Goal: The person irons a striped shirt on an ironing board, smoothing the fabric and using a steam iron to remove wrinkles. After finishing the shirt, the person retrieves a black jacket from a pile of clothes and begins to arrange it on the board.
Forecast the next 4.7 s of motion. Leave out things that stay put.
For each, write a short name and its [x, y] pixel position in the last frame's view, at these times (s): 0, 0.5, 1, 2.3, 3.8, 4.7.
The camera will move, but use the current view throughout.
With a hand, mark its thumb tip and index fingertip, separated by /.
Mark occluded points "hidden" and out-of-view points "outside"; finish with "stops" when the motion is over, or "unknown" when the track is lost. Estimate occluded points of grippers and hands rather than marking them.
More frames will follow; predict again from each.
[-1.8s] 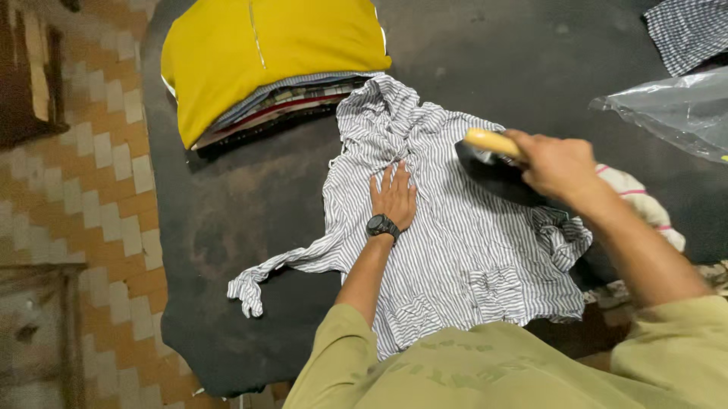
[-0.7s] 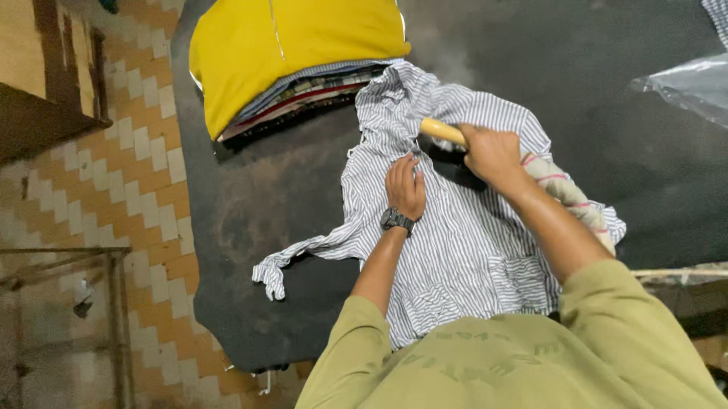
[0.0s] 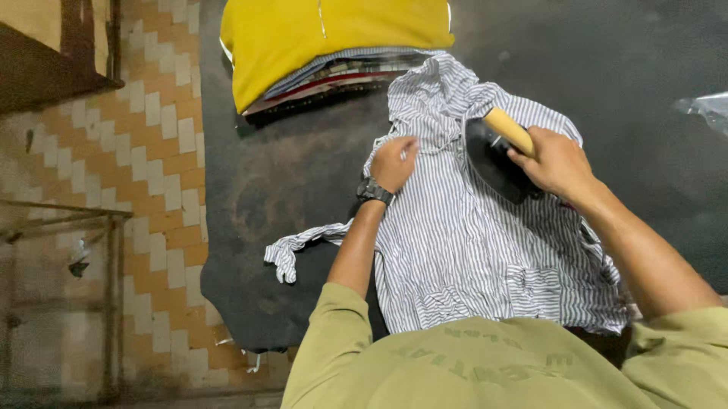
striped hooded shirt: [472, 204] [460, 209] [464, 200] [465, 223] [451, 215] [451, 215]
black steam iron with wooden handle: [504, 153] [410, 156] [395, 202] [401, 212] [513, 222] [666, 122]
left hand: [416, 146]/[414, 138] [365, 154]/[351, 151] [337, 177]/[334, 178] [361, 246]/[340, 238] [401, 283]/[380, 263] [603, 301]/[613, 290]
right hand: [511, 154]/[526, 145] [412, 153]/[413, 144] [403, 195]/[401, 189] [407, 217]/[396, 200] [540, 233]/[527, 212] [689, 113]/[715, 103]

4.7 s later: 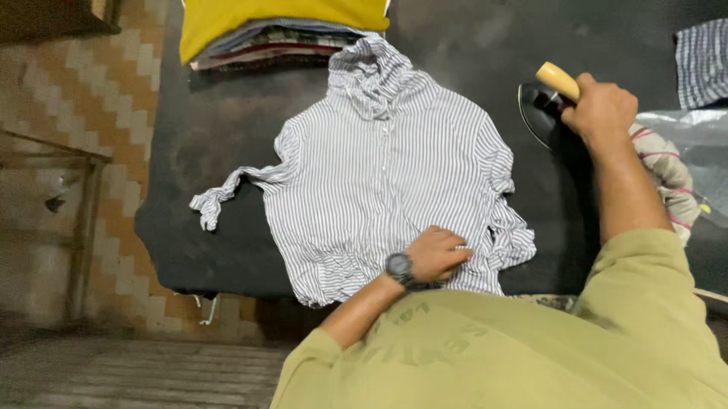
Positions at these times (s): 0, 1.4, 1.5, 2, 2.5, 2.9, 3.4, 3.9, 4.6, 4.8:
black steam iron with wooden handle: [557, 111] [564, 136] stops
left hand: [456, 265]/[465, 255] [298, 158]/[293, 165] [300, 156]/[292, 163] [348, 158]/[303, 120] [329, 153]/[314, 126] [308, 158]/[293, 151] [284, 151]/[283, 143] [284, 171]/[279, 162] [272, 140]/[283, 127] [297, 151]/[282, 130]
right hand: [562, 100]/[583, 93] [485, 121]/[491, 122] [490, 122]/[494, 122] [481, 120]/[485, 119] [428, 165]/[429, 142] [414, 188]/[418, 143] [406, 193]/[412, 144] [404, 194]/[408, 145] [408, 191]/[412, 144] [406, 192]/[413, 142]

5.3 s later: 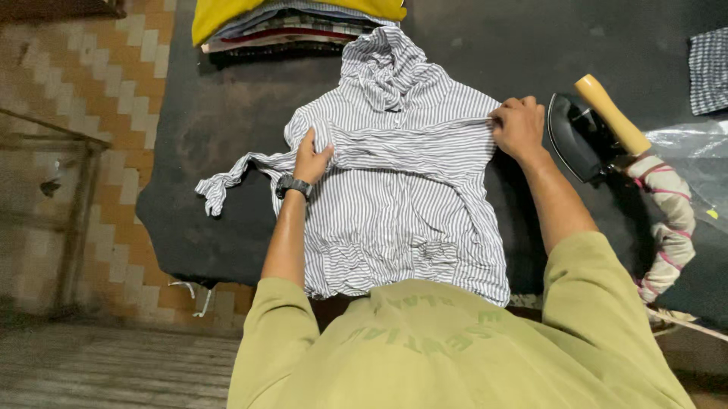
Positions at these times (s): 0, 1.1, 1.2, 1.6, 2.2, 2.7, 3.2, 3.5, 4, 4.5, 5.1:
striped hooded shirt: [396, 180] [394, 175] [392, 174] [379, 180] [372, 187] [368, 185] [371, 181] [371, 183] [374, 183] [376, 184] [366, 185]
black steam iron with wooden handle: [591, 134] [544, 136] [506, 141] [462, 116] [445, 135] [436, 135] [440, 133] [442, 136] [429, 154] [395, 147] [319, 141]
left hand: [337, 137]/[317, 120] [319, 141]/[313, 136] [322, 138]/[315, 132] [278, 150]/[278, 141] [288, 145]/[284, 137] [287, 165]/[280, 177] [293, 147]/[307, 142] [302, 128]/[314, 126] [288, 155]/[270, 119] [311, 137]/[304, 120] [280, 163]/[254, 122]
right hand: [488, 116]/[485, 109] [547, 139]/[569, 118] [510, 140]/[527, 123] [455, 109]/[467, 92] [432, 155]/[443, 116] [412, 128]/[437, 119] [426, 126]/[448, 119] [429, 126]/[450, 123] [424, 152]/[428, 138] [379, 141]/[394, 128] [306, 138]/[315, 125]

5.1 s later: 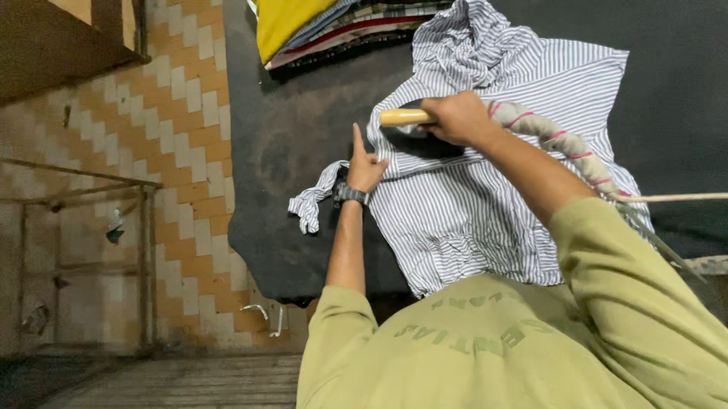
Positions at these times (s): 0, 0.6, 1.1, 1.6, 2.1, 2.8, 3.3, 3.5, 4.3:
striped hooded shirt: [483, 168] [492, 173] [492, 173] [504, 166] [505, 173] [497, 174] [497, 174] [497, 174] [512, 166]
black steam iron with wooden handle: [421, 132] [421, 159] [517, 154] [608, 99] [587, 119] [475, 116] [470, 123] [512, 100] hidden
left hand: [386, 163]/[352, 127] [387, 188]/[369, 178] [407, 194]/[415, 192] [404, 173]/[414, 179] [472, 148]/[470, 127] [454, 172]/[451, 171] [411, 163]/[396, 156] [390, 187]/[374, 180] [239, 175]/[246, 173]
right hand: [420, 130]/[429, 114] [445, 173]/[397, 139] [543, 169]/[498, 128] [604, 122]/[624, 49] [600, 121]/[620, 95] [468, 118]/[481, 94] [468, 140]/[476, 97] [504, 120]/[528, 76] unknown

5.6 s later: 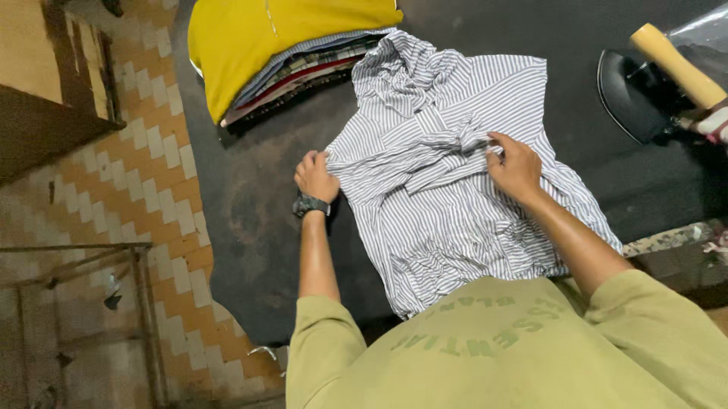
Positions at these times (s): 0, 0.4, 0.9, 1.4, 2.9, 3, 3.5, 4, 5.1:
striped hooded shirt: [449, 182] [449, 183] [452, 185] [450, 180] [461, 174] stops
left hand: [334, 172]/[330, 153] [396, 180]/[389, 165] [394, 187]/[379, 166] [394, 185]/[380, 163] [410, 210]/[404, 194] [413, 212]/[405, 193] [391, 193]/[380, 182] [392, 202]/[387, 189] [414, 203]/[412, 205]
right hand: [487, 155]/[487, 142] [464, 141]/[470, 122] [466, 127]/[468, 132] [510, 102]/[509, 109] [453, 182]/[452, 171] [454, 182]/[454, 174] [432, 225]/[430, 204] [452, 185]/[457, 182] [437, 200]/[438, 197]

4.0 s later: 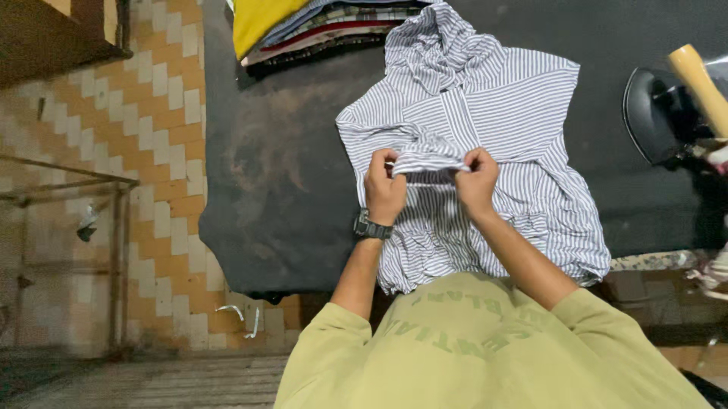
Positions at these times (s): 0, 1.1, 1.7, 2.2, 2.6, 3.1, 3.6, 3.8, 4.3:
left hand: [399, 170]/[397, 155] [420, 175]/[418, 177] [431, 184]/[425, 182] [398, 183]/[390, 179] [391, 182]/[383, 186] [386, 176]/[378, 176] [389, 182]/[383, 173] [387, 180]/[382, 177] [382, 169]/[371, 161]
right hand: [460, 167]/[466, 164] [443, 178]/[445, 175] [453, 186]/[461, 186] [451, 205]/[451, 187] [459, 196]/[454, 190] [448, 190]/[440, 183] [453, 187]/[440, 168] [449, 187]/[446, 187] [450, 176]/[448, 174]

